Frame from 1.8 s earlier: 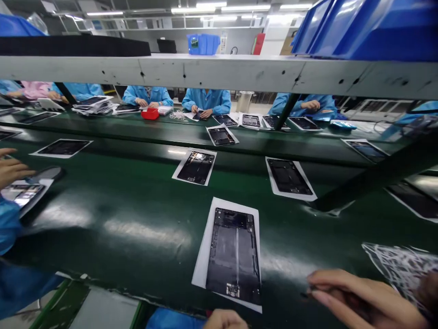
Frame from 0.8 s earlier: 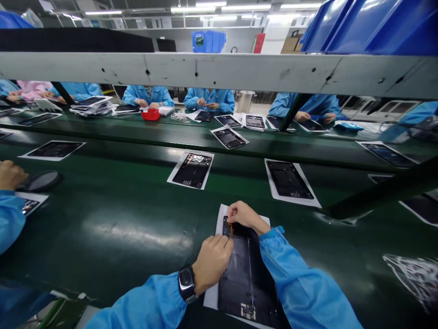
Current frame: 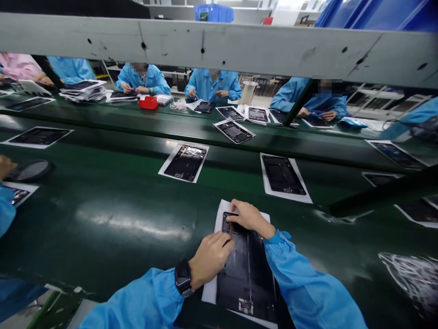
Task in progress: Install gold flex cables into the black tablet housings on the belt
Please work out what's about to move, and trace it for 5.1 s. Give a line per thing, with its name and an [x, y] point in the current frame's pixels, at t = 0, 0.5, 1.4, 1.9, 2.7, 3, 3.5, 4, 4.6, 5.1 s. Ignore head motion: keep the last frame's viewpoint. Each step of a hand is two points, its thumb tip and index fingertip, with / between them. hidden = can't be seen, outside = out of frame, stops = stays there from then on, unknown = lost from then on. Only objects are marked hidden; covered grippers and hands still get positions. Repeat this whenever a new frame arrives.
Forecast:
gold flex cable: [231, 231] [227, 235] [221, 241] [227, 235] [241, 235] [245, 234] [248, 234] [249, 235] [245, 233] [230, 237]
left hand: [230, 247]/[233, 247] [230, 250]/[233, 249] [233, 256]/[234, 250] [225, 259]/[232, 247] [222, 261]/[229, 240] [222, 261]/[229, 240] [223, 262]/[228, 240] [223, 262]/[228, 241] [223, 262]/[228, 240] [226, 238]/[229, 229]
right hand: [229, 219]/[233, 212] [230, 220]/[234, 213] [231, 218]/[236, 213] [245, 228]/[246, 231] [233, 253]/[229, 255] [231, 253]/[226, 254] [232, 254]/[227, 252] [230, 254]/[224, 254] [234, 254]/[227, 254] [256, 233]/[250, 230]

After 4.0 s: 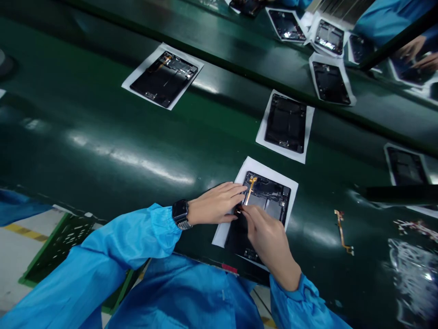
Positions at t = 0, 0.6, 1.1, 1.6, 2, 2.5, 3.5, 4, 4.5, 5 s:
black tablet housing on white sheet: [259, 218] [259, 218] [259, 218] [238, 213] [261, 150] [282, 128] [273, 122] stops
black tablet housing on white sheet: [286, 122] [286, 122] [286, 122] [286, 122] [286, 122] [286, 122] [249, 106] [249, 178] [256, 224] [249, 218]
gold flex cable: [250, 192] [247, 189] [230, 189] [264, 109] stops
gold flex cable: [342, 233] [342, 233] [342, 233] [342, 226] [319, 223] [320, 212] [304, 216] [317, 216] [322, 258] [243, 189]
left hand: [237, 218]/[248, 201] [237, 218]/[248, 200] [247, 198]/[253, 189] [262, 172]/[259, 172] [310, 110]/[301, 114] [322, 97]/[325, 89] [236, 130]/[243, 132] [246, 213]/[252, 215] [288, 265]/[294, 230] [229, 201]/[232, 202]
right hand: [248, 213]/[240, 211] [252, 214]/[242, 211] [286, 200]/[277, 195] [343, 210]/[345, 211] [326, 208]/[328, 208] [340, 209]/[329, 206] [333, 209]/[320, 206] [358, 227]/[347, 226] [358, 256]/[338, 248] [250, 179]/[247, 181]

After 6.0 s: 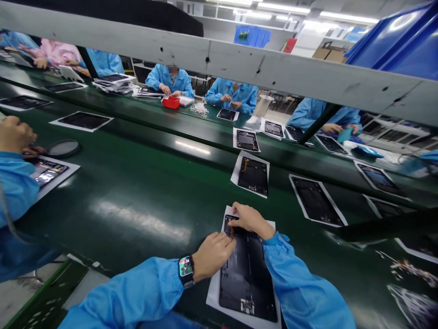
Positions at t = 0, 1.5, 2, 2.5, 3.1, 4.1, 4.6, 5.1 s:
left hand: [231, 249]/[233, 247] [231, 254]/[233, 252] [236, 259]/[234, 250] [228, 259]/[233, 249] [223, 251]/[221, 252] [226, 257]/[231, 231] [226, 266]/[230, 230] [226, 267]/[229, 231]
right hand: [231, 225]/[234, 216] [232, 222]/[237, 214] [234, 221]/[237, 214] [259, 239]/[258, 243] [258, 245]/[257, 249] [241, 255]/[235, 255] [239, 257]/[233, 259] [235, 254]/[230, 250]

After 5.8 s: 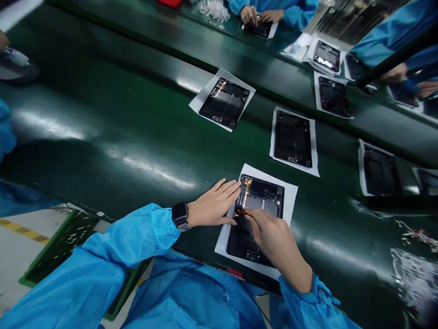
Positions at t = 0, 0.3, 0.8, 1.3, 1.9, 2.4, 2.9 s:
left hand: [236, 223]/[244, 192] [237, 223]/[245, 192] [207, 176]/[208, 172] [208, 173]/[207, 169] [210, 173]/[206, 169] [235, 179]/[229, 176] [270, 177]/[271, 168]
right hand: [250, 215]/[244, 213] [246, 214]/[240, 214] [248, 198]/[242, 208] [222, 204]/[218, 207] [311, 214]/[306, 214] unknown

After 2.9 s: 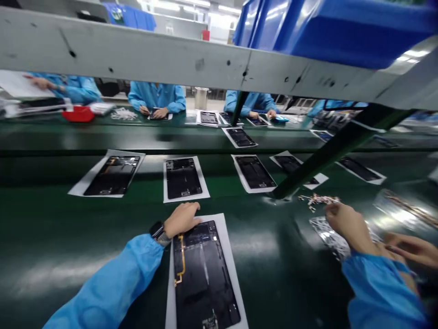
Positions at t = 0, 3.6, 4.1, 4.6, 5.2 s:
black tablet housing on white sheet: [203, 276] [153, 174] stops
black tablet housing on white sheet: [183, 177] hidden hidden hidden [209, 258]
right hand: [324, 211]/[319, 210] [271, 232]/[270, 235] [267, 235]/[264, 230] [266, 231]/[263, 235] [262, 233]/[261, 235]

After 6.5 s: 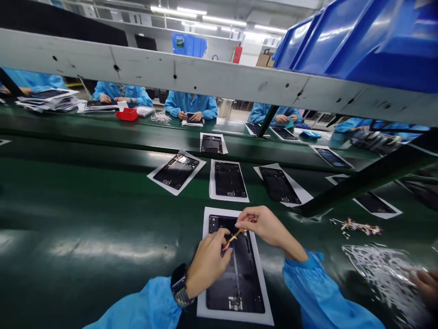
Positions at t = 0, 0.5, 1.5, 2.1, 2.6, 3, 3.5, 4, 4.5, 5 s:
gold flex cable: [233, 238] [218, 229] [215, 231] [215, 229] [217, 230] [216, 228] [218, 230] stops
left hand: [228, 249]/[231, 236] [212, 245]/[216, 240] [214, 243]/[217, 239] [214, 242]/[216, 241] [213, 243]/[216, 241] [214, 245]/[216, 243] [211, 246]/[217, 244] [215, 248]/[219, 246] stops
right hand: [235, 224]/[239, 226] [217, 219]/[215, 222] [214, 224]/[220, 215] [216, 220]/[222, 219] [225, 242]/[224, 249] [352, 265]/[346, 273] [269, 233]/[270, 239] [214, 222]/[220, 216] [216, 223]/[223, 217] [216, 222]/[224, 217]

